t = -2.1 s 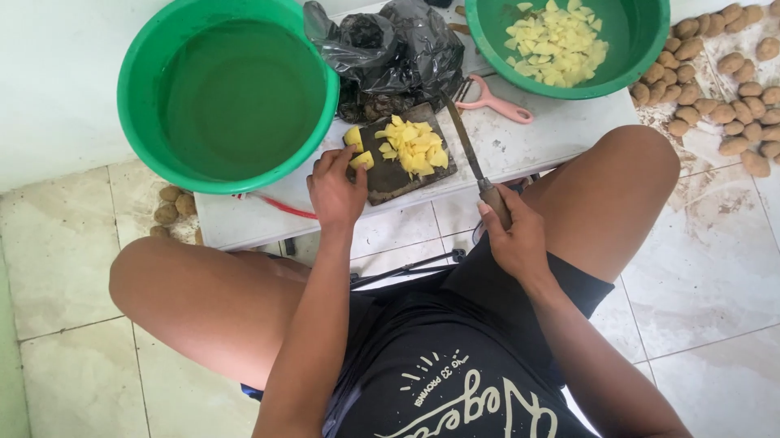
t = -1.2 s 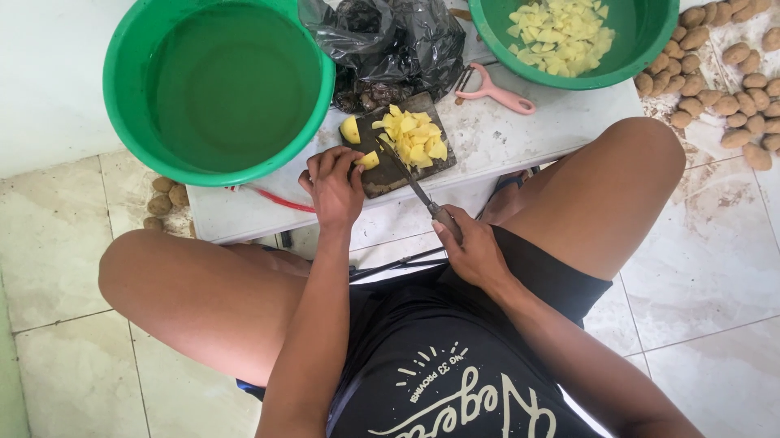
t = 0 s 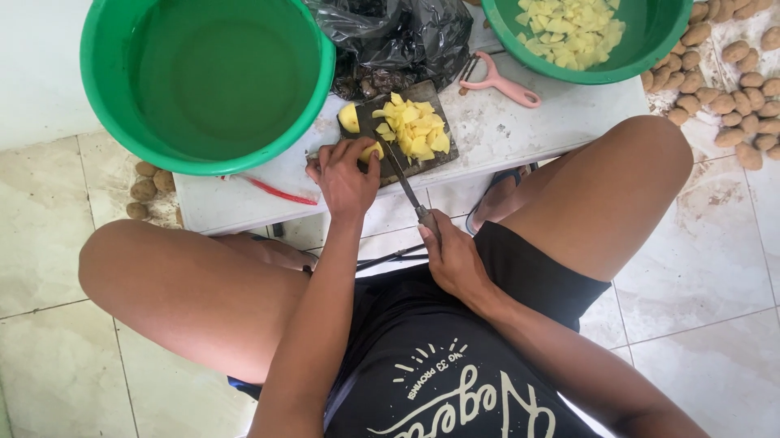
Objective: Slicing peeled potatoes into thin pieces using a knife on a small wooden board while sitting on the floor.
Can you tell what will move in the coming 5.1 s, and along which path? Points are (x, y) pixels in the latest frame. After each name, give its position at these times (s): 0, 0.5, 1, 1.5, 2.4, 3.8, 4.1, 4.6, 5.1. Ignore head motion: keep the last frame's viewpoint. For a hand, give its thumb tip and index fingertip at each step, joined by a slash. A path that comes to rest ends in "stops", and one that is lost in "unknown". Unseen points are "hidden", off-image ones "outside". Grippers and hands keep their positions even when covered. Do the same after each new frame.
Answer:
right hand: (419, 228)/(426, 213) (409, 222)/(419, 208) (422, 228)/(431, 213) (413, 227)/(423, 211) (427, 232)/(435, 219) (430, 243)/(438, 229) (429, 235)/(438, 223) (418, 233)/(426, 218) (430, 246)/(439, 229)

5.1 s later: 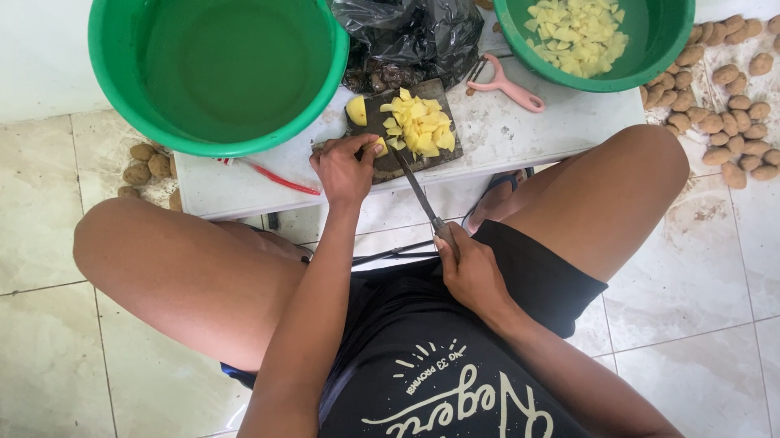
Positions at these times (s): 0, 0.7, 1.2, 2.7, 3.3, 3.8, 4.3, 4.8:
right hand: (434, 242)/(443, 227) (419, 228)/(429, 214) (442, 244)/(449, 236) (434, 237)/(440, 228) (423, 233)/(434, 220) (424, 234)/(435, 218) (446, 250)/(455, 237) (430, 235)/(435, 227)

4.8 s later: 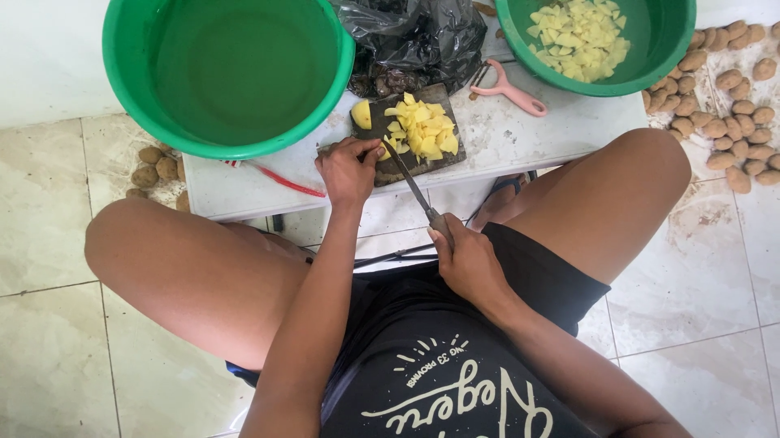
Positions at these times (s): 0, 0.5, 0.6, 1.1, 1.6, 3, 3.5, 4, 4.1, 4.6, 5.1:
kitchen knife with grey handle: (418, 195) (413, 193) (415, 194) (435, 199) (419, 192) (420, 194) (415, 191) (429, 201) (430, 194) (448, 188) (478, 174)
left hand: (380, 151)/(382, 144) (379, 151)/(382, 145) (380, 151)/(382, 144) (380, 151)/(381, 145) (380, 149)/(382, 141) (377, 152)/(379, 145) (377, 152)/(379, 146) (377, 151)/(380, 146) (378, 151)/(380, 145) (412, 152)/(418, 146) (413, 144)/(406, 128)
right hand: (433, 234)/(438, 227) (427, 233)/(438, 218) (430, 236)/(441, 221) (449, 239)/(460, 226) (433, 229)/(442, 218) (435, 232)/(444, 217) (431, 230)/(442, 217) (444, 240)/(453, 228) (444, 233)/(453, 219) (462, 219)/(470, 194) (495, 217)/(505, 189)

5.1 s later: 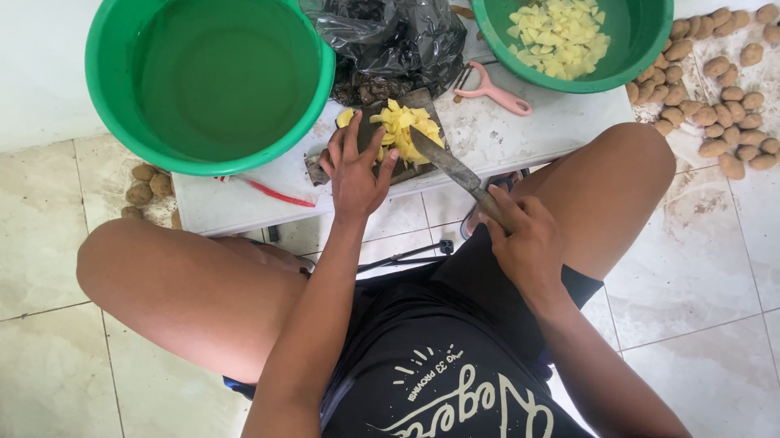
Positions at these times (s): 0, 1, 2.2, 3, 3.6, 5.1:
kitchen knife with grey handle: (462, 176) (459, 181) (414, 188) (402, 197) (395, 195) (407, 199)
left hand: (397, 150)/(389, 134) (376, 145)/(377, 135) (367, 166)/(363, 152) (365, 163)/(364, 147) (365, 160)/(362, 146) (372, 160)/(366, 149)
right hand: (481, 218)/(490, 190) (478, 223)/(485, 194) (437, 227)/(443, 219) (419, 233)/(428, 215) (410, 231)/(421, 210) (427, 237)/(436, 218)

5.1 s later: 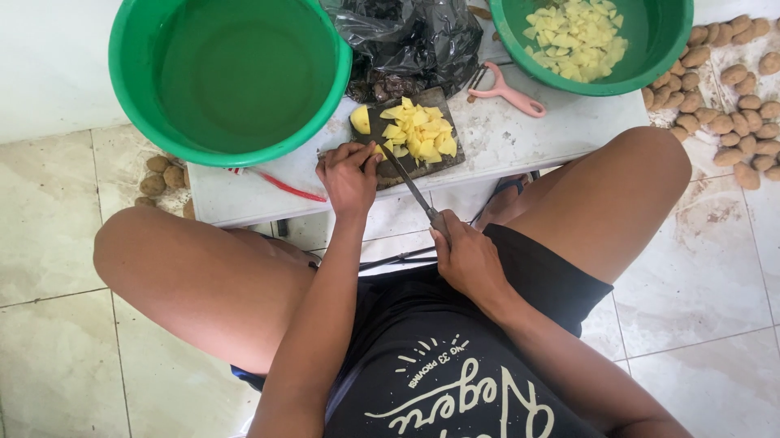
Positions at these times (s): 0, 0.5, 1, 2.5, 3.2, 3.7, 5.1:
kitchen knife with grey handle: (416, 193) (411, 193) (414, 198) (410, 196) (431, 200) (425, 203) (418, 197)
right hand: (434, 232)/(443, 213) (429, 229)/(439, 210) (433, 239)/(442, 218) (425, 232)/(435, 212) (451, 242)/(461, 221) (448, 243)/(457, 222) (436, 233)/(444, 210)

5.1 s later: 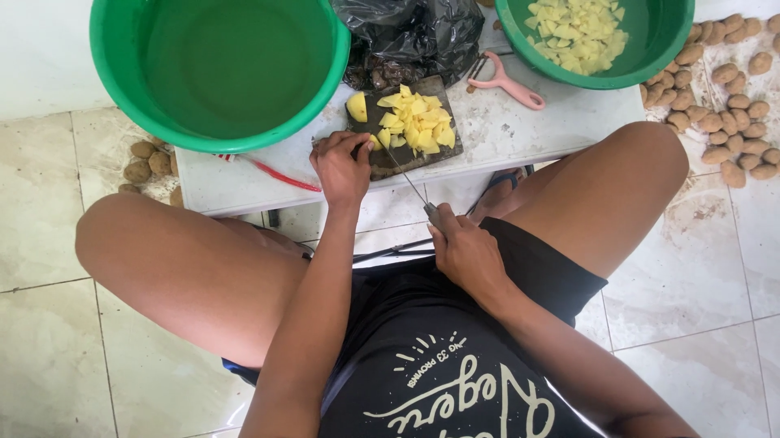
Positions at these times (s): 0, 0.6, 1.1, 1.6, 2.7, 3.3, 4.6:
right hand: (433, 228)/(441, 205) (443, 234)/(451, 213) (429, 231)/(436, 211) (425, 236)/(431, 215) stops

